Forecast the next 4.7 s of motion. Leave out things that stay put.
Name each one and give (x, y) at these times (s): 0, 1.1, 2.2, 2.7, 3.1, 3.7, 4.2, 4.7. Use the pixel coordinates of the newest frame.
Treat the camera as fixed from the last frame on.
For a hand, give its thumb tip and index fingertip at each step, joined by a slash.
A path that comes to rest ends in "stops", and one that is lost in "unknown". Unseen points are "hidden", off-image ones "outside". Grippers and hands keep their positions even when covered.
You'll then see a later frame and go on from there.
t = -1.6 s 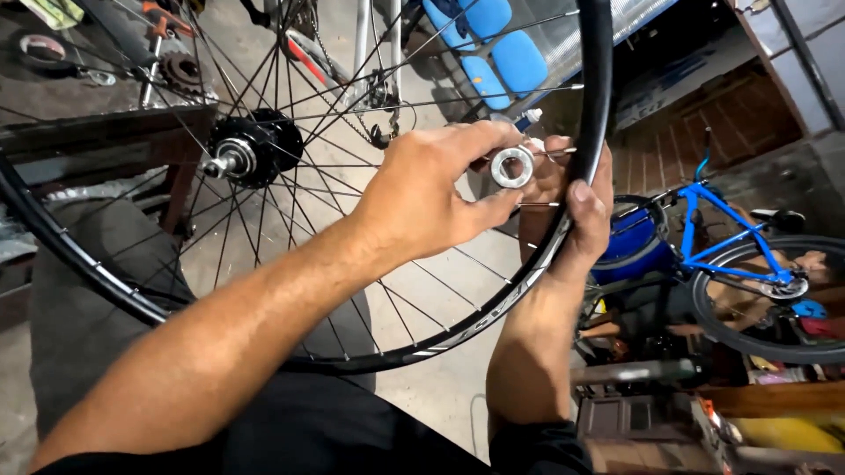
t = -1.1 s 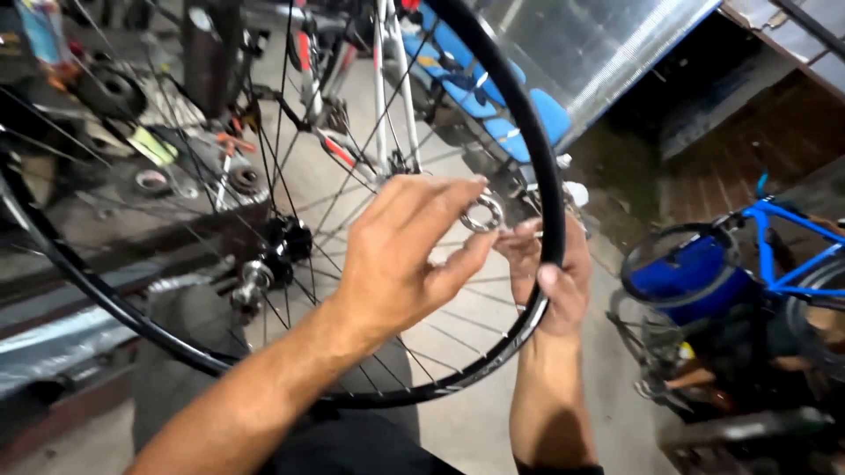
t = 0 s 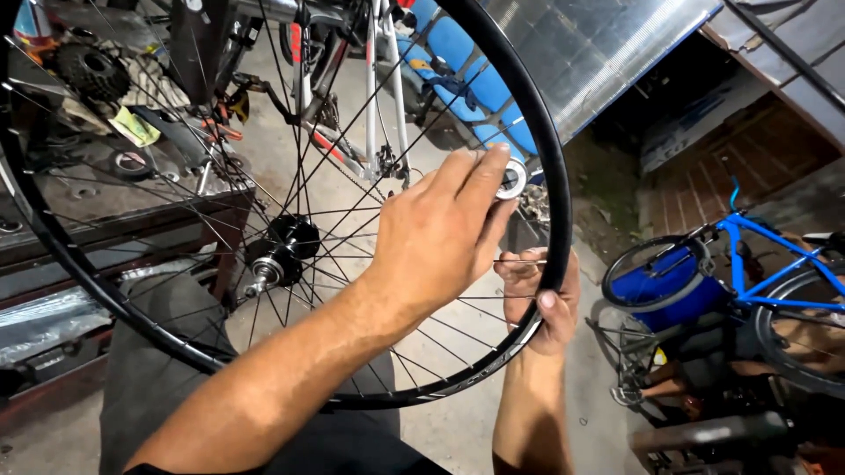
black spoked bicycle wheel: (284, 248) (303, 275) (269, 244) (265, 241) (268, 240) (265, 243) (272, 243) (267, 255)
round silver spoke wrench: (510, 178) (554, 239) (510, 308) (494, 227) (515, 215) (520, 220) (529, 221) (525, 262)
left hand: (512, 201)/(503, 146) (549, 268)/(548, 223) (505, 319)/(520, 272) (497, 253)/(489, 205) (520, 239)/(518, 193) (516, 217)/(512, 202) (520, 225)/(518, 213) (522, 254)/(533, 234)
right hand: (543, 296)/(545, 252) (577, 229)/(562, 204) (555, 257)/(539, 189) (550, 259)/(535, 190) (551, 259)/(532, 185) (554, 265)/(557, 199) (557, 272)/(569, 202) (549, 307)/(564, 253)

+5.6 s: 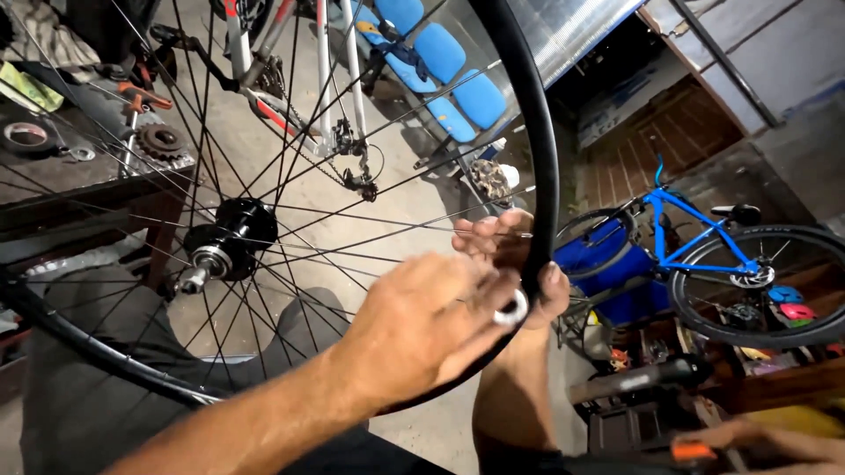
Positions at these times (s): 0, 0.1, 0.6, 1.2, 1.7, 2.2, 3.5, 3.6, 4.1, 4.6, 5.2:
black spoked bicycle wheel: (231, 237) (230, 240) (238, 235) (247, 252) (255, 250) (234, 238) (223, 241) (222, 240) (247, 266) (239, 236) (248, 232)
round silver spoke wrench: (510, 307) (493, 272) (512, 236) (518, 206) (521, 196) (510, 203) (512, 222) (506, 224) (490, 275) (455, 300) (476, 239)
left hand: (504, 325)/(509, 275) (496, 299)/(497, 246) (512, 257)/(511, 206) (533, 242)/(515, 209) (533, 219)/(517, 172) (523, 229)/(512, 185) (509, 226)/(501, 231) (503, 206)/(490, 232) (499, 297)/(498, 276) (457, 324)/(457, 307) (476, 261)/(479, 244)
right hand: (549, 272)/(504, 219) (549, 272)/(505, 217) (542, 274)/(509, 220) (546, 307)/(520, 256) (552, 312)/(527, 265) (518, 321)/(503, 273) (520, 280)/(543, 206) (514, 282)/(537, 210) (549, 247)/(568, 135) (507, 277)/(537, 209) (497, 275)/(522, 208)

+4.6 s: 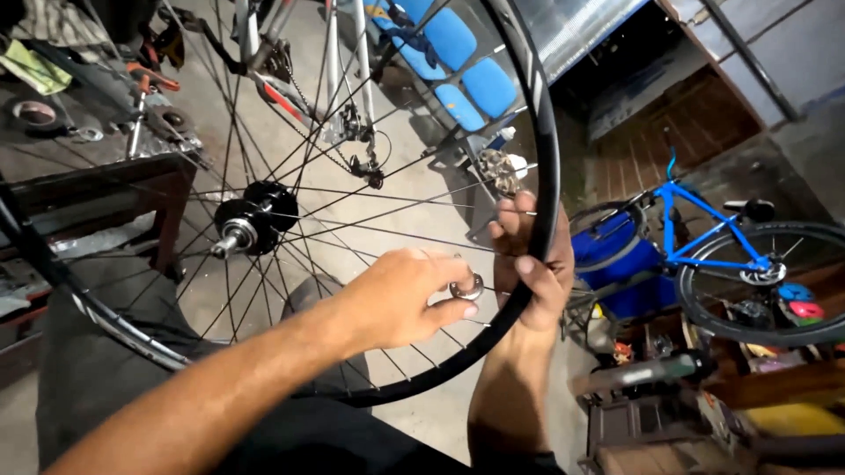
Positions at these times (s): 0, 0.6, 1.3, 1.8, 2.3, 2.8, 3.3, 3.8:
black spoked bicycle wheel: (257, 218) (268, 213) (268, 211) (288, 204) (285, 202) (250, 202) (248, 210) (288, 245)
round silver spoke wrench: (466, 285) (490, 225) (480, 158) (496, 226) (498, 220) (504, 215) (513, 238) (515, 303)
left hand: (468, 307)/(468, 291) (490, 246)/(493, 229) (493, 183)/(480, 168) (497, 244)/(500, 212) (495, 228)/(503, 216) (500, 209)/(510, 187) (518, 239)/(527, 208) (524, 324)/(528, 284)
right hand: (518, 264)/(550, 197) (508, 261)/(535, 196) (491, 287)/(516, 227) (494, 276)/(525, 196) (490, 270)/(517, 190) (485, 272)/(506, 203) (507, 284)/(529, 233) (560, 272)/(545, 206)

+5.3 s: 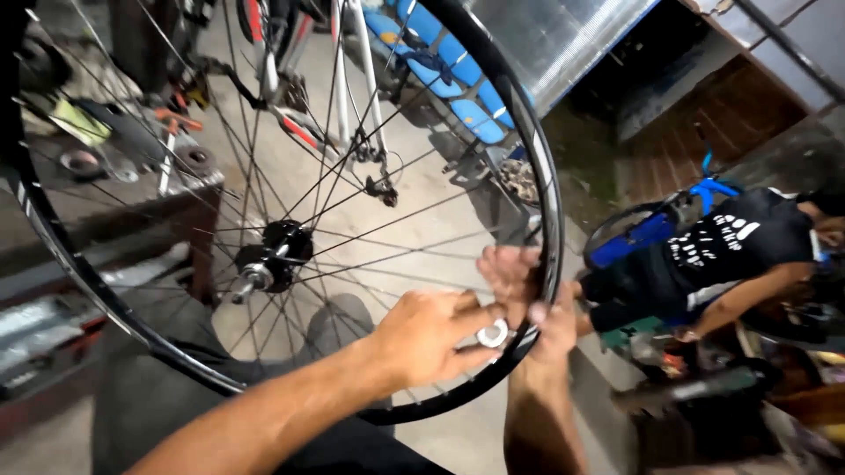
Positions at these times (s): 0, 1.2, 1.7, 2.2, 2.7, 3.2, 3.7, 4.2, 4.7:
black spoked bicycle wheel: (275, 255) (273, 249) (261, 242) (230, 224) (246, 228) (231, 220) (228, 223) (246, 240) (205, 219)
round silver spoke wrench: (492, 332) (474, 226) (467, 221) (445, 269) (460, 230) (456, 208) (462, 214) (486, 246) (439, 207)
left hand: (498, 352)/(507, 312) (485, 241)/(484, 192) (476, 203)/(479, 186) (456, 256)/(460, 242) (467, 258)/(460, 203) (466, 243)/(463, 177) (457, 229)/(454, 187) (495, 271)/(495, 220) (456, 232)/(434, 175)
right hand: (529, 310)/(522, 252) (493, 277)/(498, 177) (478, 280)/(480, 204) (465, 320)/(451, 284) (485, 271)/(474, 201) (478, 274)/(479, 183) (480, 276)/(481, 192) (497, 204)/(497, 92) (464, 264)/(482, 168)

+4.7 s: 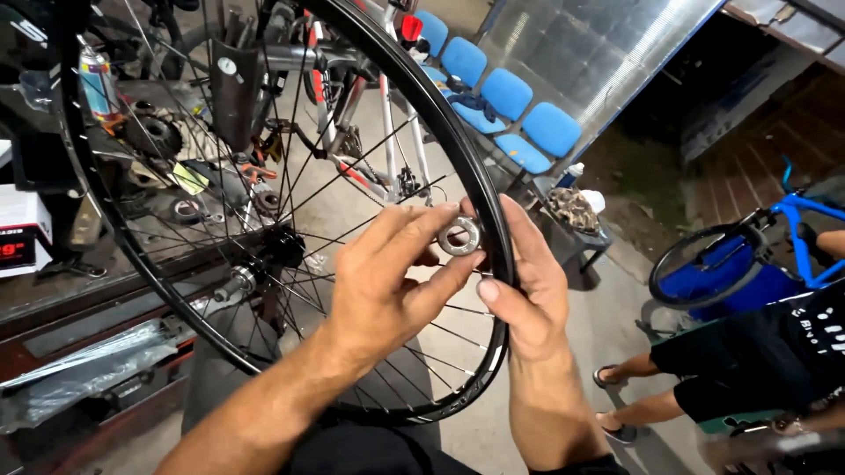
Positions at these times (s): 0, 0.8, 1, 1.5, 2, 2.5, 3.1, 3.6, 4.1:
black spoked bicycle wheel: (271, 253) (260, 257) (272, 262) (256, 257) (268, 246) (258, 253) (273, 251) (285, 252) (290, 251)
round silver spoke wrench: (458, 236) (461, 237) (480, 256) (446, 226) (460, 216) (456, 220) (481, 307) (488, 237) (487, 232)
left hand: (476, 258)/(452, 209) (454, 231)/(459, 220) (493, 293)/(483, 231) (457, 246)/(440, 199) (467, 242)/(454, 191) (451, 237)/(455, 206) (488, 325)/(494, 284) (496, 260)/(488, 207) (459, 252)/(494, 225)
right hand: (486, 287)/(500, 200) (485, 291)/(495, 202) (504, 246)/(490, 133) (489, 274)/(502, 186) (483, 270)/(488, 182) (487, 277)/(481, 211) (503, 278)/(498, 198) (512, 285)/(516, 198) (506, 280)/(499, 200)

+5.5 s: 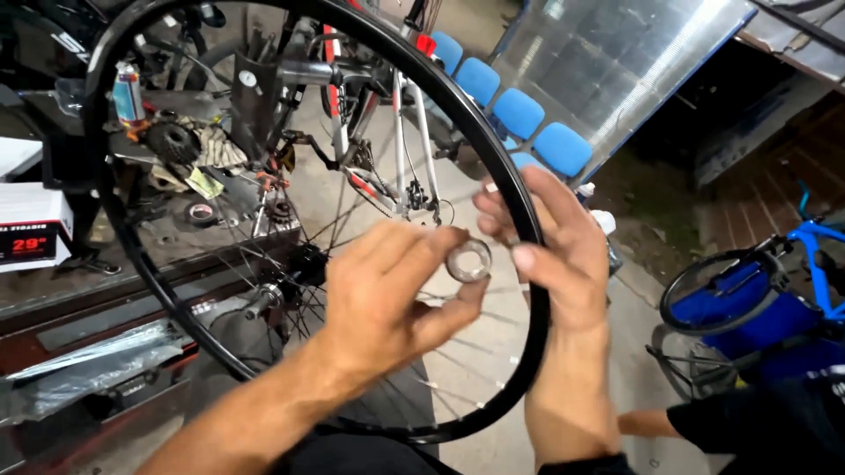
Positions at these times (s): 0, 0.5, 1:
black spoked bicycle wheel: (296, 272) (285, 250) (283, 251)
round silver spoke wrench: (467, 260) (467, 236) (466, 237)
left hand: (482, 270)/(466, 237) (476, 264)/(469, 212) (461, 251)/(459, 212)
right hand: (517, 256)/(526, 167) (491, 299)/(505, 213) (486, 298)/(502, 220)

